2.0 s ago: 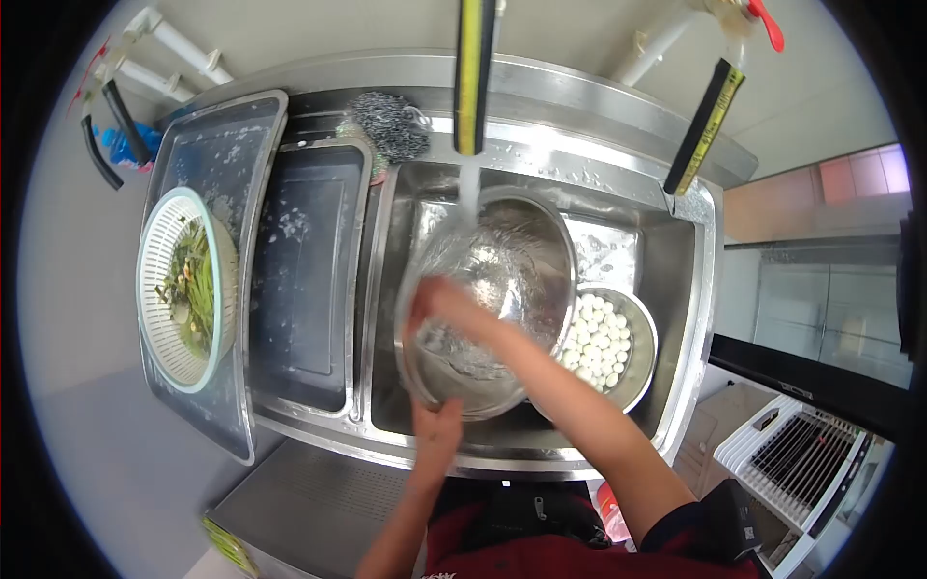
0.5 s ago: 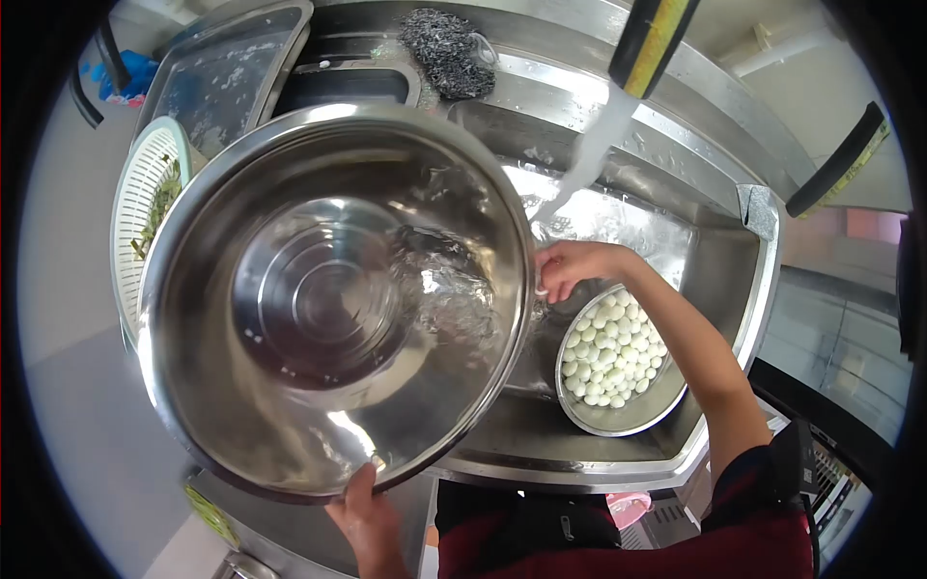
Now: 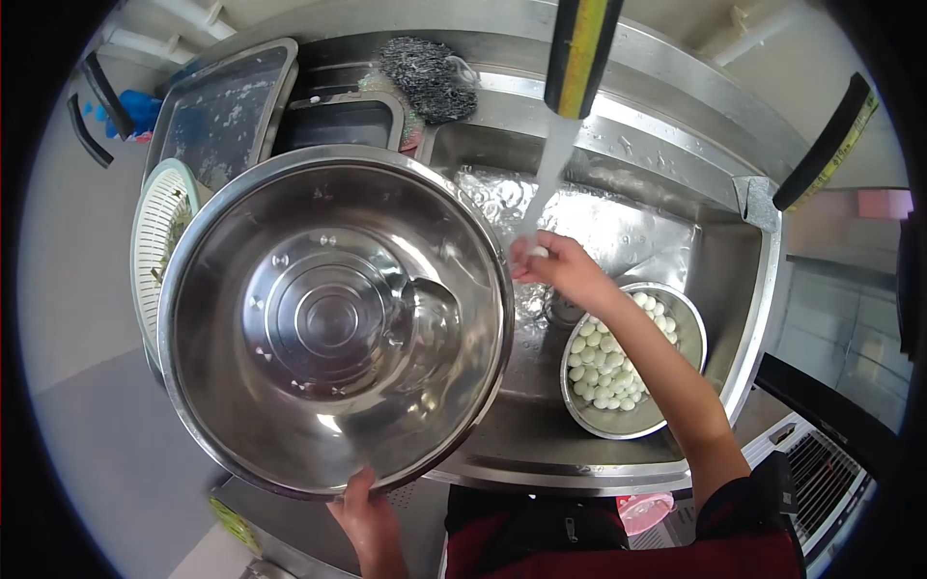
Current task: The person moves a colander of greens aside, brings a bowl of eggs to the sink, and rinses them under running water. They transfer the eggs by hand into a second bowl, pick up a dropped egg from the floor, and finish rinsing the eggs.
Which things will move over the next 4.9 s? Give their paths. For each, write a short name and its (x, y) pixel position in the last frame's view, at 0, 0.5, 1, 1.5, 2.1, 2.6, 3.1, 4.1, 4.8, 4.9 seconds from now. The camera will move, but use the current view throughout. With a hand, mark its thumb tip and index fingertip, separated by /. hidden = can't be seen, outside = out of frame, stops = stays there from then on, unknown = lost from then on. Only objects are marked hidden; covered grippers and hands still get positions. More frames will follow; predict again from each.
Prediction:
stainless steel bowl: (336, 320) (380, 318) (548, 276) (558, 270) (533, 260) (527, 259) (531, 267) stops
stainless steel bowl: (633, 360) (632, 360) (631, 362) (623, 353) (622, 334) (654, 371) (673, 381) (684, 330) (719, 389) (708, 386)
pile of peeled quail eggs: (618, 355) (621, 351) (628, 358) (623, 350) (620, 326) (637, 357) (654, 368) (552, 279) (534, 267) (534, 267)
left hand: (366, 474)/(333, 447) (389, 444)/(367, 425) (487, 411)/(463, 379) (511, 366)/(513, 364) (496, 347)/(495, 332) (489, 328)/(492, 326) (503, 351)/(498, 344) (591, 398)/(605, 409) (625, 436)/(621, 444) (614, 428)/(609, 428)
right hand: (536, 252)/(520, 244) (661, 389)/(680, 355) (658, 411)/(695, 392) (657, 405)/(655, 402) (655, 395)/(655, 383) (693, 439)/(700, 424) (724, 455)/(728, 438) (717, 351)/(770, 357) (772, 461)/(784, 428) (762, 454)/(768, 426)

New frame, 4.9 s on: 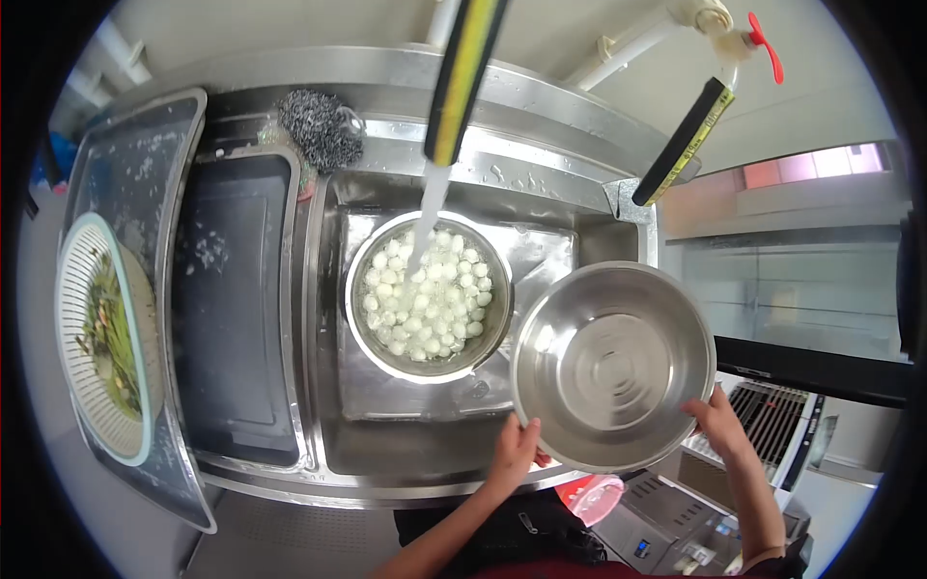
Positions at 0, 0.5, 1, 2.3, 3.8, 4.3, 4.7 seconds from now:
stainless steel bowl: (613, 366) (463, 303) (462, 344) (404, 353) (655, 432) (589, 381) (625, 388)
left hand: (533, 419)/(528, 421) (426, 408)/(415, 384) (432, 451)/(403, 422) (385, 484)/(347, 465) (578, 397)/(571, 345) (528, 403)/(524, 398) (442, 371)/(448, 372)
right hand: (680, 405)/(679, 382) (571, 301)/(574, 285) (427, 303)/(430, 309) (496, 316)/(501, 289) (695, 404)/(699, 387) (672, 368)/(672, 328) (709, 391)/(716, 352)

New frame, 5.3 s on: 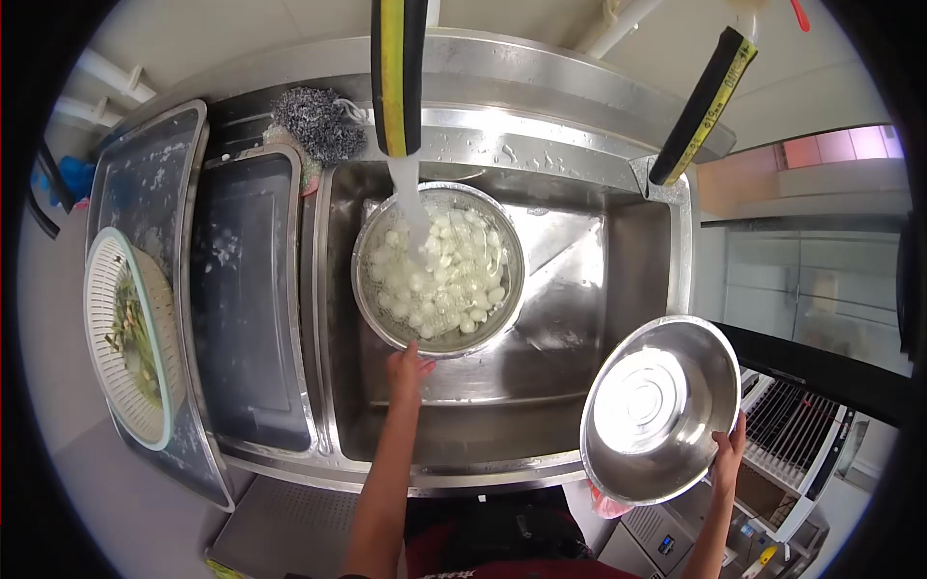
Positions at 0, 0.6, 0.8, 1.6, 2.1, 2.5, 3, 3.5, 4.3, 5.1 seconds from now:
stainless steel bowl: (660, 410) (622, 387) (593, 363) (568, 355) (571, 353) (564, 351) stops
left hand: (413, 339)/(417, 349) (502, 377)/(508, 369) (522, 357)/(516, 342) (501, 365)/(494, 345) (505, 364)/(499, 346) (513, 363)/(507, 346) (385, 311)/(382, 301) (386, 262)/(406, 258) (375, 262)/(396, 259) (374, 247)/(385, 250)
right hand: (719, 435)/(733, 406) (689, 426)/(702, 394) (655, 399)/(670, 370) (639, 371)/(657, 348) (578, 346)/(595, 313) (558, 348)/(573, 321) (520, 262)/(519, 250) (444, 240)/(445, 235) (455, 229)/(448, 237) (446, 218)/(445, 225)

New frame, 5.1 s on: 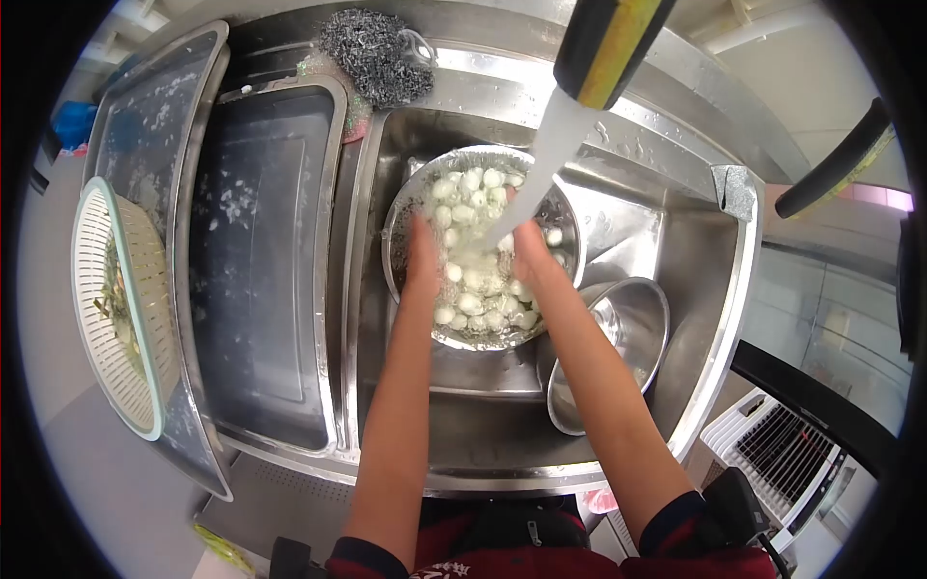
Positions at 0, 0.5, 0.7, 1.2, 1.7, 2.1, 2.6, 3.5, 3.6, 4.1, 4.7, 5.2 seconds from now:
peeled quail egg: hidden hidden hidden (485, 172) (487, 228) (488, 248) (490, 259) (465, 250) (454, 252) hidden hidden hidden
left hand: (416, 213)/(425, 217) (446, 235)/(448, 226) (445, 216)/(433, 210) (469, 176)/(467, 173) (475, 228)/(482, 214) (478, 248)/(481, 232) (487, 262)/(488, 248) (458, 246)/(467, 242) (465, 250)/(459, 243) (437, 245)/(413, 234) (406, 226)/(440, 218) (402, 241)/(426, 245)
right hand: (511, 191)/(502, 199) (515, 232)/(515, 217) (521, 201)/(536, 186) (474, 185)/(482, 166) (487, 244)/(486, 212) (499, 257)/(494, 240) (507, 265)/(508, 261) (634, 228)/(637, 225) (601, 242)/(604, 238) (521, 240)/(541, 220) (502, 217)/(492, 224) (514, 216)/(514, 214)

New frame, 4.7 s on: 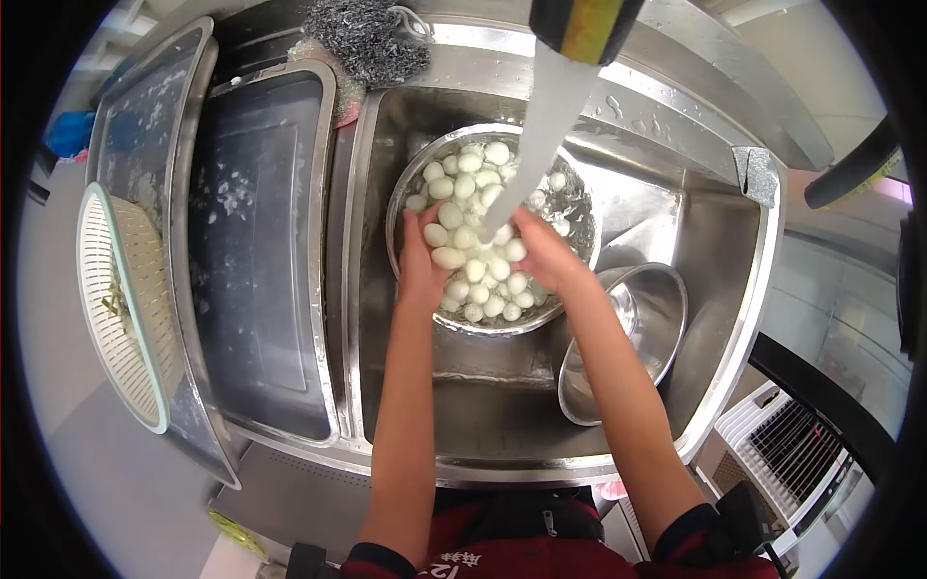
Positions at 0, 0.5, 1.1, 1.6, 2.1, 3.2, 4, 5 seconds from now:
pile of peeled quail eggs: (477, 234) (487, 232) (490, 235) (485, 236) (484, 233) (485, 234) (495, 232) (495, 232)
handful of peeled quail eggs: hidden hidden hidden hidden hidden hidden (609, 338) (633, 320)
left hand: (409, 210)/(446, 200) (408, 225)/(434, 228) (419, 239)/(427, 230) (436, 222)/(461, 221) (430, 267)/(430, 255) (423, 217)/(450, 208) (568, 313)/(600, 300) (437, 222)/(437, 216)
right hand: (510, 198)/(500, 205) (523, 197)/(525, 195) (542, 193)/(534, 187) (511, 199)/(505, 203) (539, 199)/(555, 197) (509, 194)/(501, 201) (647, 313)/(625, 298) (502, 183)/(524, 177)

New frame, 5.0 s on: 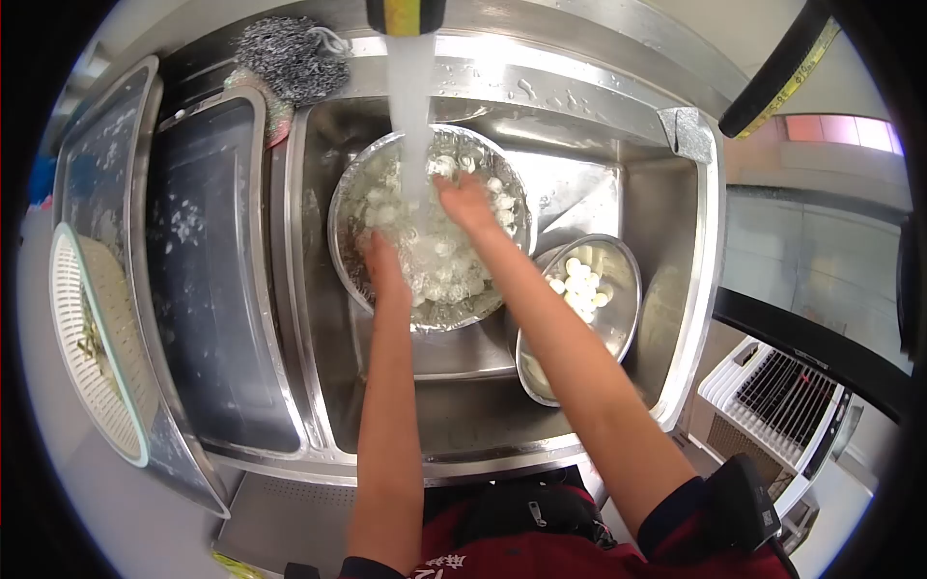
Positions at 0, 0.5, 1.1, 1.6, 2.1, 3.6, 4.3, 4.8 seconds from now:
peeled quail egg: hidden hidden hidden (583, 317) (588, 247) (531, 168) (466, 205) (571, 271)
left hand: (377, 227)/(379, 222) (373, 213)/(389, 209) (361, 255)/(358, 240) (439, 302)/(441, 283) (566, 229)/(582, 234) (518, 166)/(538, 158) (463, 202)/(468, 193) (578, 276)/(581, 262)
right hand: (433, 180)/(456, 173) (413, 212)/(404, 212) (581, 319)/(585, 313) (575, 319)/(585, 313) (590, 266)/(590, 227) (597, 174)/(599, 174) (659, 224)/(651, 220) (573, 339)/(577, 326)

